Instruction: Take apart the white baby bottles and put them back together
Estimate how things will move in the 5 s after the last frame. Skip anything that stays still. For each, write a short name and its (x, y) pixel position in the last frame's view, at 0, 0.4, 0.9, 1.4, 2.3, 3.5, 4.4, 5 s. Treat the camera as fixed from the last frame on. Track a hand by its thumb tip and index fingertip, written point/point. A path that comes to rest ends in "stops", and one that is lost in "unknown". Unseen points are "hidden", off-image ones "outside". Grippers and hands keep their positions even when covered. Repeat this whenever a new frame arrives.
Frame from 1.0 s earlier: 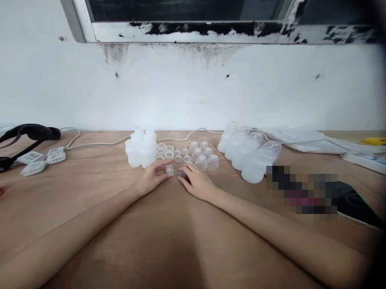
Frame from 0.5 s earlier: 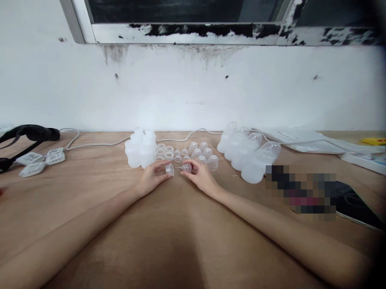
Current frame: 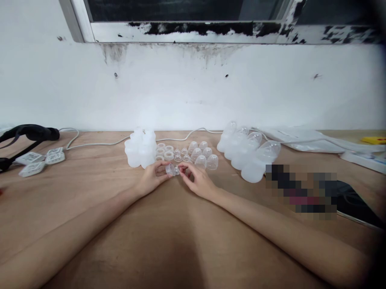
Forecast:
translucent screw ring: (170, 169) (172, 170) (173, 173) (177, 174) (177, 177) (185, 168) stops
clear silicone nipple: (177, 169) (176, 170) (175, 173) (177, 173) (177, 176) (185, 169) stops
left hand: (172, 176)/(171, 165) (174, 178)/(174, 167) (175, 180)/(174, 169) (178, 179)/(179, 169) (179, 174)/(176, 172) (186, 165)/(181, 164) (184, 166)/(181, 162) (181, 171)/(180, 165)
right hand: (183, 174)/(179, 167) (182, 173)/(178, 168) (180, 177)/(174, 173) (177, 176)/(175, 165) (179, 173)/(175, 173) (181, 163)/(183, 167) (182, 165)/(179, 162) (180, 168)/(177, 163)

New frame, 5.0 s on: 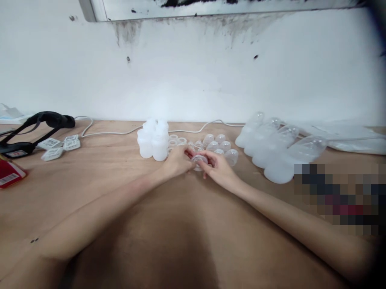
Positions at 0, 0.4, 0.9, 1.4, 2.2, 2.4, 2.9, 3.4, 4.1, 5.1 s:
translucent screw ring: (199, 162) (194, 157) (199, 162) (199, 162) (193, 163) (192, 167) (199, 160) (203, 157) (202, 170) (200, 169)
clear silicone nipple: (199, 163) (194, 158) (199, 162) (199, 162) (193, 161) (193, 163) (201, 157) (207, 156) hidden hidden
white baby bottle body: (160, 146) (160, 146) (160, 146) (160, 146) (160, 146) (161, 148) (178, 159) (181, 157) (187, 169) (186, 170)
left hand: (197, 165)/(196, 158) (198, 162)/(195, 156) (203, 166)/(199, 159) (207, 162)/(199, 157) (197, 159)/(192, 149) (171, 146)/(169, 127) (185, 167)/(185, 151) (188, 166)/(186, 150) (194, 178)/(188, 160) (194, 182)/(188, 163)
right hand: (196, 162)/(192, 156) (198, 164)/(192, 157) (202, 163)/(199, 165) (200, 165)/(194, 164) (199, 158)/(188, 153) (197, 166)/(190, 153) (201, 160)/(201, 154) (201, 161)/(203, 150) (199, 161)/(200, 171) (196, 162)/(201, 174)

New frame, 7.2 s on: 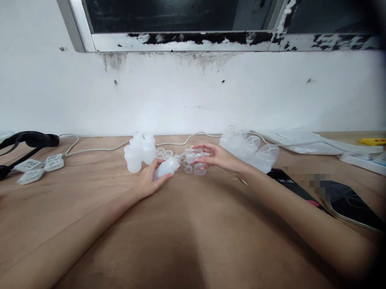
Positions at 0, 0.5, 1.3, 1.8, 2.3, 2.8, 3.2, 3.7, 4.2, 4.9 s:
translucent screw ring: (176, 162) (183, 166) (184, 171) (224, 132) (224, 136) (223, 140) stops
clear silicone nipple: (182, 158) (190, 163) (190, 166) (204, 154) (217, 143) (228, 133) stops
white baby bottle body: (166, 168) (170, 172) (168, 185) (218, 145) (218, 149) stops
clear dome cap: (192, 156) (191, 163) (190, 167) (228, 126) (228, 130) (229, 133) stops
translucent screw ring: (159, 166) (159, 166) (159, 166) (159, 166) (159, 166) (159, 166) (159, 166) (159, 166) (168, 179) (170, 174)
clear silicone nipple: (188, 169) (188, 169) (188, 169) (188, 169) (188, 169) (188, 169) (188, 169) (188, 169) (186, 173) (180, 174)
left hand: (171, 174)/(165, 164) (174, 181)/(168, 167) (178, 180)/(174, 175) (175, 177)/(175, 173) (178, 180)/(177, 175) (172, 199)/(177, 178) (173, 199)/(176, 178) (166, 183)/(166, 169) (171, 184)/(171, 171) (173, 181)/(171, 171)
right hand: (197, 160)/(192, 149) (191, 172)/(184, 159) (192, 175)/(181, 160) (222, 130)/(224, 122) (219, 135)/(224, 131) (180, 203)/(171, 186) unknown

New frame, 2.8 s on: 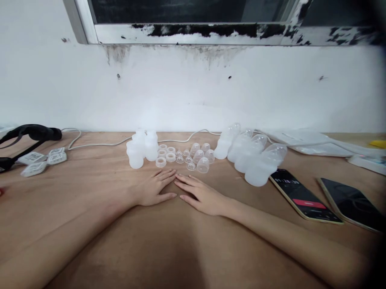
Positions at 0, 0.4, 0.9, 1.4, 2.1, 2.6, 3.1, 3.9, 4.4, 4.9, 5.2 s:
translucent screw ring: (160, 162) (160, 162) (161, 163) (170, 176) (172, 171) (174, 173) (175, 173) (180, 175) (177, 177) (180, 178) (180, 178)
clear silicone nipple: (191, 166) (191, 166) (191, 167) (188, 170) (183, 172) (179, 172) (179, 173) (180, 175) (177, 178) (179, 180) (180, 181)
left hand: (174, 196)/(179, 175) (175, 196)/(178, 175) (168, 180)/(168, 166) (173, 181)/(174, 168) (175, 178)/(173, 168) (177, 182)/(175, 170) (178, 181)/(176, 170) (178, 182)/(180, 170) (176, 175)/(174, 172) (179, 179)/(178, 175) (178, 179)/(177, 176)

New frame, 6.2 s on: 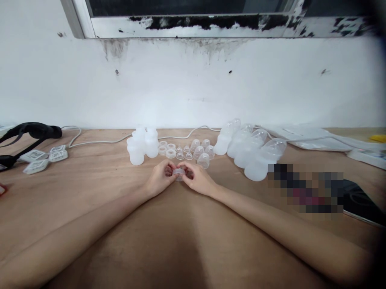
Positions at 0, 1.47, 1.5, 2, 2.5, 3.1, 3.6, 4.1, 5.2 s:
translucent screw ring: (179, 173) (188, 160) (188, 160) (188, 165) stops
clear silicone nipple: (179, 175) (188, 158) (189, 158) (193, 163) (192, 163) (192, 163) (192, 163) (192, 164) hidden
white baby bottle body: (136, 153) (168, 164) (168, 164) (172, 168) (170, 168) (170, 165) (169, 166) (171, 167) (174, 165)
left hand: (178, 174)/(174, 170) (174, 172)/(169, 159) (175, 172)/(170, 160) (174, 175)/(174, 163) (173, 175)/(173, 160) (172, 173)/(170, 157) (171, 172)/(171, 158) (172, 174)/(172, 158) (169, 172)/(173, 160)
right hand: (181, 174)/(176, 169) (191, 156)/(190, 149) (192, 157)/(190, 148) (187, 170)/(184, 157) (185, 169)/(183, 160) (186, 169)/(182, 157) (185, 171)/(180, 158) (187, 160)/(182, 159) (185, 156)/(190, 174)

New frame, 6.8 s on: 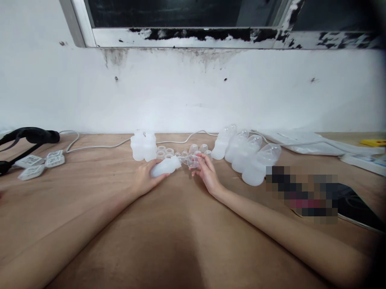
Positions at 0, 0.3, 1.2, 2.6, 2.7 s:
translucent screw ring: (177, 162) (183, 167) (187, 163) (233, 144) (236, 143)
clear silicone nipple: (183, 160) (189, 166) (194, 160) (242, 136) (242, 136)
white baby bottle body: (165, 168) (168, 172) (173, 174) (227, 154) (227, 154)
clear dome cap: (193, 162) (191, 167) (194, 160) (241, 137) (241, 137)
left hand: (168, 173)/(163, 162) (171, 177)/(170, 165) (177, 174)/(175, 170) (173, 192)/(176, 171) (172, 194)/(176, 172)
right hand: (199, 158)/(196, 156) (190, 166)/(188, 159) (190, 166)/(185, 155) (195, 160)/(193, 147) (182, 179)/(180, 165)

